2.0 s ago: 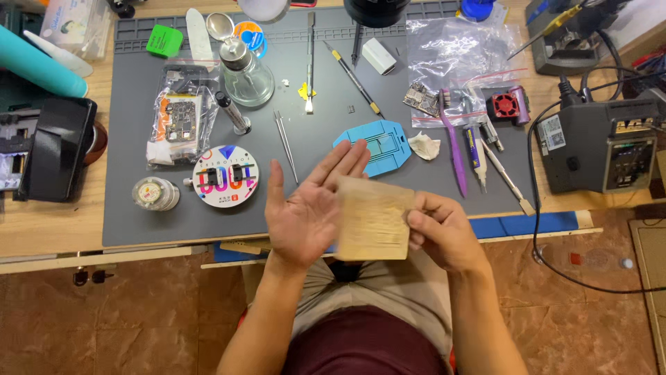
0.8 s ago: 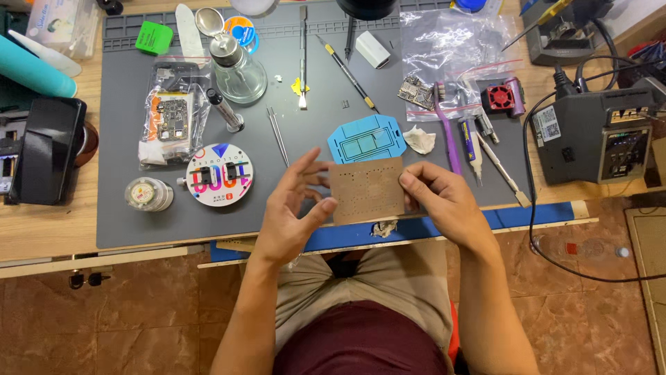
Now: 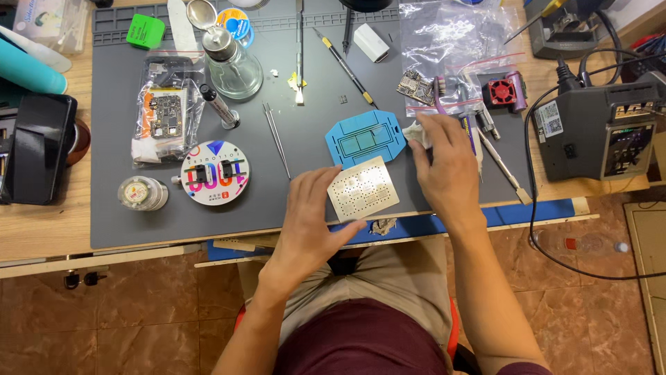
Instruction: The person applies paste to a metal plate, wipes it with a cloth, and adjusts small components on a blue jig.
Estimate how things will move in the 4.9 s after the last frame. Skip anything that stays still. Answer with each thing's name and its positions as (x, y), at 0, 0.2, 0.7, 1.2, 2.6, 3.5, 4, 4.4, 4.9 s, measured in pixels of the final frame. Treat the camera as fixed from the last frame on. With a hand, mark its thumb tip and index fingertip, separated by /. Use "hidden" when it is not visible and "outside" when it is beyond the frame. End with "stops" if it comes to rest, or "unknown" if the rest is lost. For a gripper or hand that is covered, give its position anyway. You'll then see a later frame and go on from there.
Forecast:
perforated metal stencil plate: (362, 190) (362, 191) (358, 162) (353, 166) (346, 170) (349, 165) (350, 162) (348, 170) (350, 169)
crumpled white cloth: (415, 133) (422, 132) (409, 156) (370, 152) (343, 143) (365, 146) (344, 180) (343, 143) (352, 134)
left hand: (363, 223)/(339, 166) (353, 222)/(340, 167) (355, 196)/(332, 149) (357, 197)/(332, 150) (355, 198)/(323, 147) (353, 198)/(316, 142) stops
right hand: (415, 139)/(418, 115) (425, 138)/(420, 121) (407, 158)/(417, 151) (371, 155)/(372, 144) (351, 146)/(344, 147) (376, 152)/(370, 152) (353, 187)/(346, 190) (350, 149)/(345, 149) (357, 139)/(355, 138)

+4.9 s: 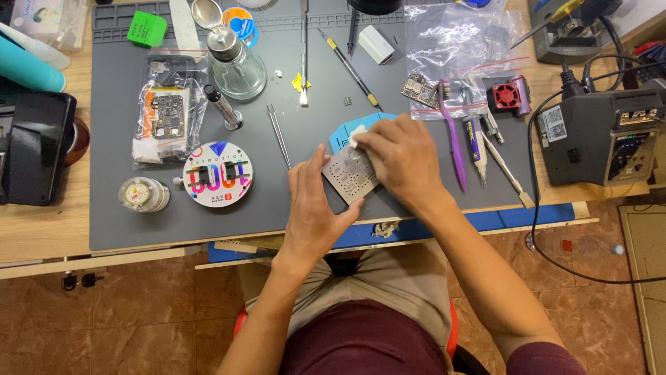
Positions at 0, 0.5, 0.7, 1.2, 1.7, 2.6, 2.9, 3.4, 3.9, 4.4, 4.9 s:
perforated metal stencil plate: (355, 171) (351, 160) (351, 169) (350, 168) (360, 174) (395, 135) (384, 156) (358, 177) (282, 139) (296, 128) (296, 128)
crumpled white cloth: (358, 136) (323, 174) (325, 163) (350, 177) (404, 124) (445, 129) stops
left hand: (357, 200)/(322, 144) (350, 204)/(311, 142) (350, 202)/(306, 141) (356, 203)/(309, 141) (355, 206)/(316, 149) (350, 198)/(339, 165) (301, 181)/(301, 163) (339, 162)/(337, 159) (277, 142)/(230, 115) (335, 168)/(316, 132) (372, 171)/(346, 108)
right hand: (363, 141)/(360, 140) (326, 173)/(325, 178) (329, 165)/(326, 168) (355, 180)/(356, 185) (405, 127)/(405, 124) (429, 145)/(424, 149) (414, 153)/(420, 169) (403, 148)/(393, 147) (382, 128)/(381, 126) (350, 101)/(352, 95) (344, 100)/(355, 99)

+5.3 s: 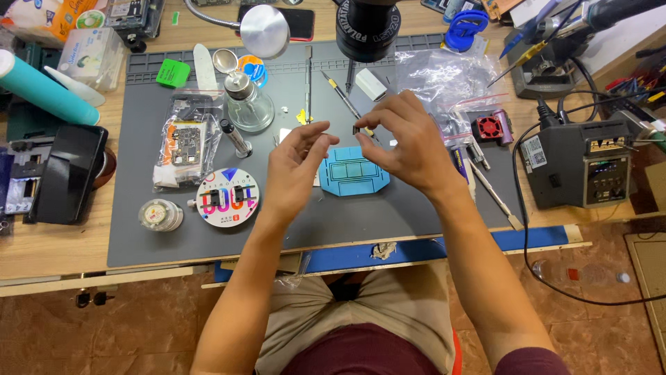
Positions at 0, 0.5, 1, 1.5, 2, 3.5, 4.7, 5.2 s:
tiny dark square chip: (356, 130) (352, 139) (360, 140) (360, 140) (349, 159) stops
left hand: (329, 140)/(328, 122) (344, 136)/(352, 145) (340, 137)/(349, 129) (356, 146)/(357, 133) (339, 140)/(343, 126) (303, 142)/(310, 129) (345, 150)/(354, 139) (346, 151)/(348, 137)
right hand: (359, 131)/(358, 125) (362, 143)/(359, 135) (367, 142)/(366, 132) (367, 141)/(365, 131) (369, 170)/(366, 165) (420, 130)/(418, 123) (363, 150)/(357, 152) (357, 151)/(360, 137)

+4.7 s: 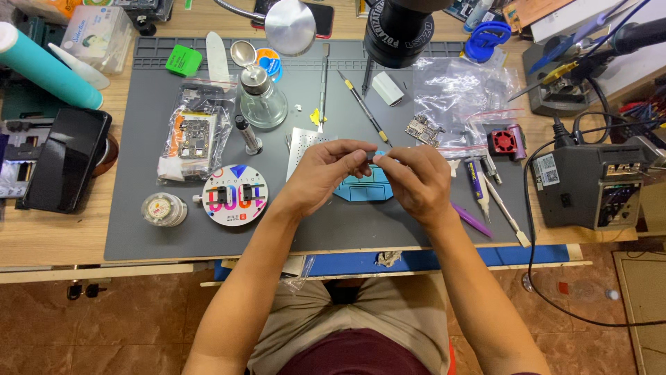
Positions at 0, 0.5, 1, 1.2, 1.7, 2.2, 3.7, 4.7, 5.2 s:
tiny dark square chip: (371, 156) (372, 157) (372, 156) (372, 157) (376, 157) (372, 158) (381, 100) (371, 98) (372, 98)
left hand: (362, 155)/(372, 144) (364, 156)/(366, 141) (362, 151)/(368, 149) (363, 153)/(372, 145) (362, 158)/(370, 145) (364, 160)/(371, 146) (355, 135)/(359, 124) (366, 105)/(369, 93) (367, 101)/(368, 95)
right hand: (383, 157)/(377, 159) (377, 158)/(381, 144) (381, 155)/(377, 163) (380, 154)/(376, 164) (391, 154)/(387, 150) (378, 162)/(383, 152) (381, 100)/(381, 97) stops

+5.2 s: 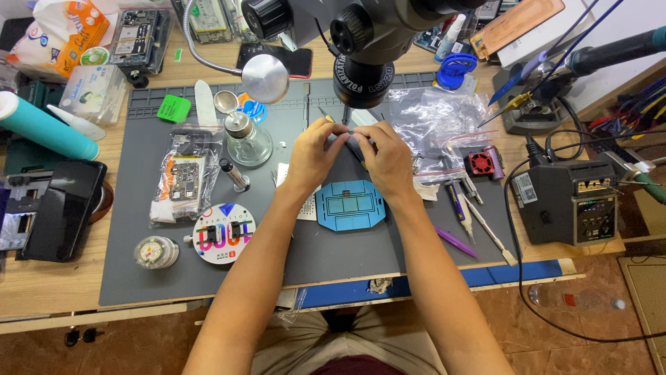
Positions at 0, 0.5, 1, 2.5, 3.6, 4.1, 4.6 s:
tiny dark square chip: (350, 133) (349, 134) (350, 134) (352, 143) (334, 213) stops
left hand: (346, 136)/(346, 131) (344, 131)/(346, 139) (334, 130)/(339, 125) (350, 147)/(350, 137) (324, 209)/(334, 205) stops
right hand: (357, 134)/(355, 133) (356, 136)/(352, 129) (355, 137)/(354, 130) (369, 131)/(367, 127) (379, 183)/(378, 179) (414, 167)/(413, 164) (425, 185)/(425, 174)

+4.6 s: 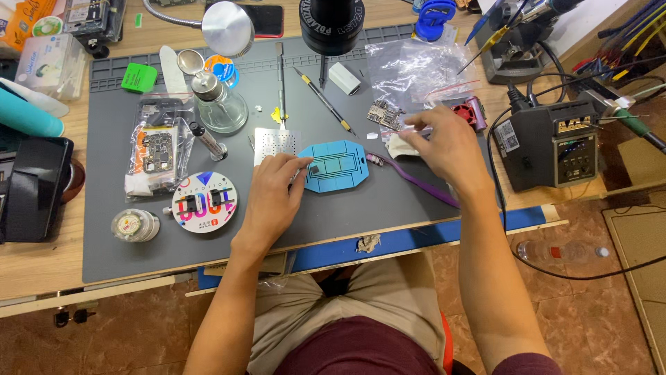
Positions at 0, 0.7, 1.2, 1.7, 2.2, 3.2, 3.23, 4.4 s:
purple toothbrush: (411, 178) (403, 176) (467, 135) (467, 152) stops
left hand: (302, 170)/(313, 161) (283, 175)/(288, 186) (277, 193)/(278, 184) (302, 195)/(298, 200) (316, 203)/(319, 193) (304, 165)/(310, 160) (302, 165)/(308, 159) (312, 169)/(314, 162)
right hand: (406, 137)/(407, 126) (406, 180)/(409, 166) (471, 145)/(478, 128) (370, 172)/(367, 167) (375, 165)/(372, 161) (376, 135)/(377, 133) (371, 137)/(372, 136) (333, 165)/(330, 159)

